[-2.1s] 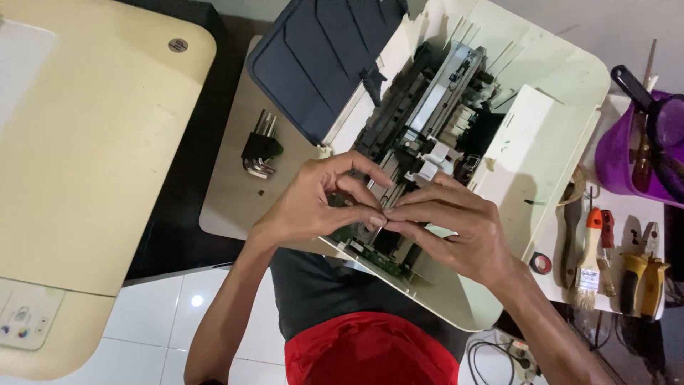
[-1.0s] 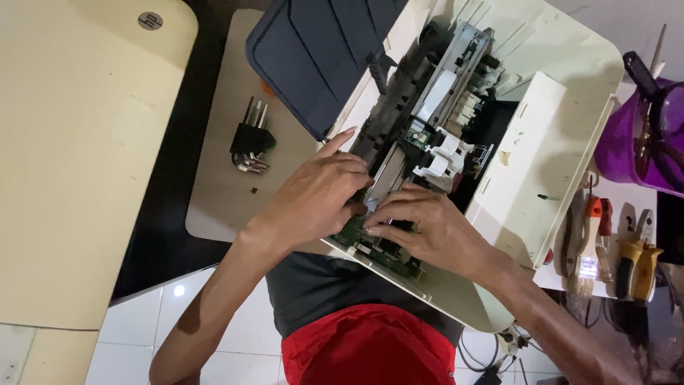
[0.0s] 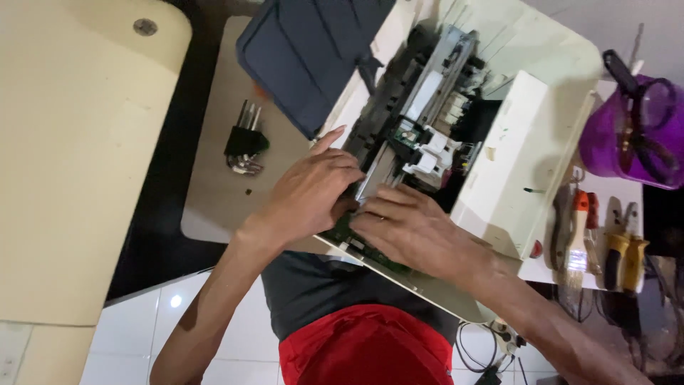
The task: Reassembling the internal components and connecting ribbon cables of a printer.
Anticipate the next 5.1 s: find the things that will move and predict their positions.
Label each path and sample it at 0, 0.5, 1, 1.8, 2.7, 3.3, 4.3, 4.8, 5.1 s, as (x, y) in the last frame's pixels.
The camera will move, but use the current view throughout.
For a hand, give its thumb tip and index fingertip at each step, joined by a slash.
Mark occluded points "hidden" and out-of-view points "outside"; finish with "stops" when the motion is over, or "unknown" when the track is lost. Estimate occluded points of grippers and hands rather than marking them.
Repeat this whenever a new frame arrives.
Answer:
tiny metal part: hidden hidden hidden hidden hidden hidden hidden (535, 180) (552, 181)
left hand: (354, 201)/(352, 189) (349, 205)/(360, 186) (361, 209)/(367, 177) (358, 202)/(366, 175) (362, 203)/(371, 177) (362, 205)/(371, 179) stops
right hand: (352, 230)/(356, 229) (382, 222)/(389, 221) (594, 205)/(592, 200) (590, 223)/(568, 206) (553, 205)/(565, 201) (569, 202)/(546, 189) (540, 198)/(541, 190) (530, 185)/(537, 191) (555, 187)/(553, 184)

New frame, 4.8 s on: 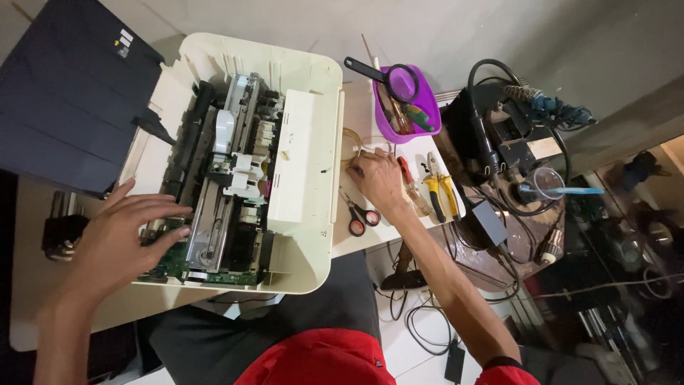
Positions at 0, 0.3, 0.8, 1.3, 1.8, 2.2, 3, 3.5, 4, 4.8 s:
tiny metal part: (352, 163) (358, 158) (275, 192) (162, 252) hidden hidden hidden hidden hidden hidden
left hand: (188, 235)/(189, 210) (188, 235)/(190, 212) (183, 235)/(182, 215) (174, 232)/(175, 223) (170, 234)/(173, 224) (174, 232)/(172, 222) (175, 232)/(174, 214) (178, 231)/(177, 213) (175, 233)/(175, 215) (166, 225)/(170, 220)
right hand: (350, 167)/(358, 170) (362, 161)/(361, 160) (280, 196)/(274, 187) (169, 250)/(166, 252) (165, 257)/(176, 254) (167, 262)/(180, 256) (178, 251)/(186, 253) (170, 253)/(178, 255) (183, 257)/(185, 256) (175, 232)/(170, 230)

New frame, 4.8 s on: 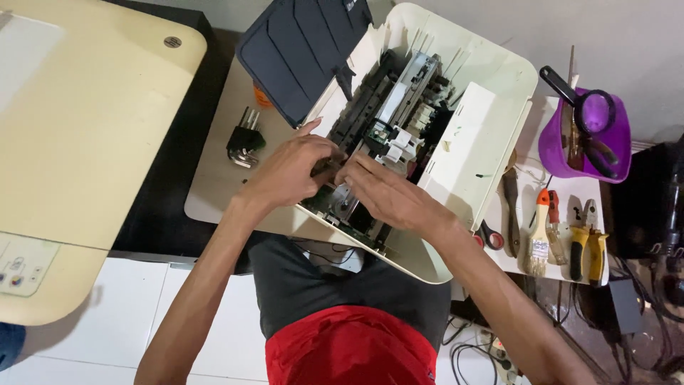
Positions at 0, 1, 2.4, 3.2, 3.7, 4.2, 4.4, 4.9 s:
left hand: (335, 174)/(338, 171) (331, 207)/(342, 204) (324, 211)/(321, 210) (321, 210)/(321, 207) (314, 202)/(307, 200) (316, 201)/(315, 201) (318, 196)/(310, 205) (316, 206)/(315, 210)
right hand: (348, 185)/(343, 180) (343, 198)/(341, 198) (327, 210)/(331, 206) (334, 208)/(324, 204) (334, 202)/(329, 203) (328, 207)/(322, 208) stops

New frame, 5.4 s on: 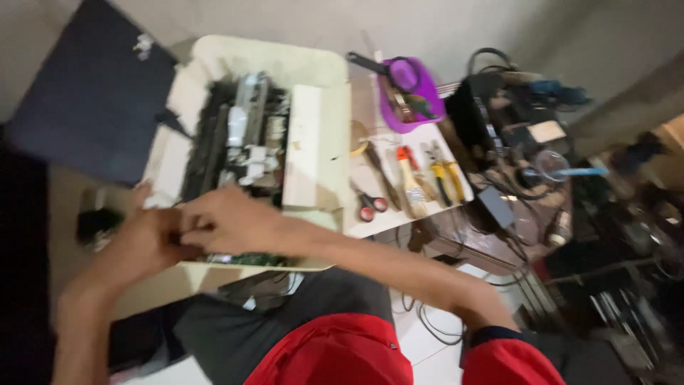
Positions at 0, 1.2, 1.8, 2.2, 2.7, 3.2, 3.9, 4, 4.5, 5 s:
left hand: (208, 256)/(204, 251) (192, 253)/(183, 255) (193, 251)/(182, 255) (199, 253)/(186, 255) (212, 255)/(198, 255) (199, 251)/(205, 248) (204, 247)/(205, 246) (206, 246)/(207, 246) (194, 248)/(184, 256) (194, 242)/(196, 249)
right hand: (191, 236)/(191, 240) (226, 232)/(211, 240) (215, 230)/(209, 237) (215, 232)/(205, 240) (198, 233)/(205, 237) (218, 242)/(213, 242) (218, 240)/(226, 245) (220, 242)/(221, 243) (201, 237)/(170, 249) (210, 240)/(189, 248)

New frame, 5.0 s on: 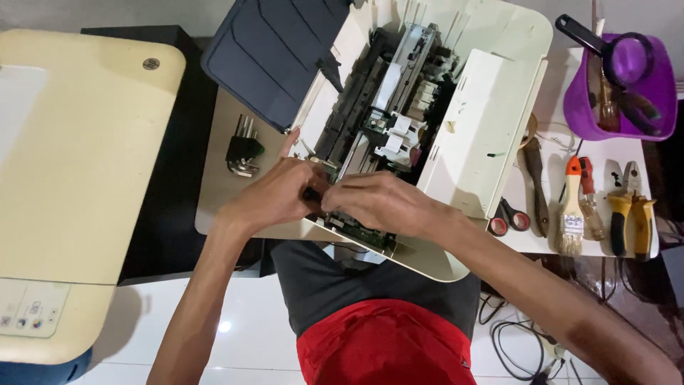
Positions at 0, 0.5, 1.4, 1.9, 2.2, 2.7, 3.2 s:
left hand: (323, 203)/(323, 211) (321, 206)/(319, 217) (331, 214)/(319, 217) (331, 211)/(314, 214) (338, 216)/(324, 213) (322, 201)/(325, 197) (320, 196)/(314, 207)
right hand: (338, 206)/(319, 210) (330, 213)/(311, 207) (328, 205)/(337, 215) (328, 205)/(329, 203) (325, 205)/(338, 203) (344, 215)/(335, 208) (348, 219)/(355, 232)

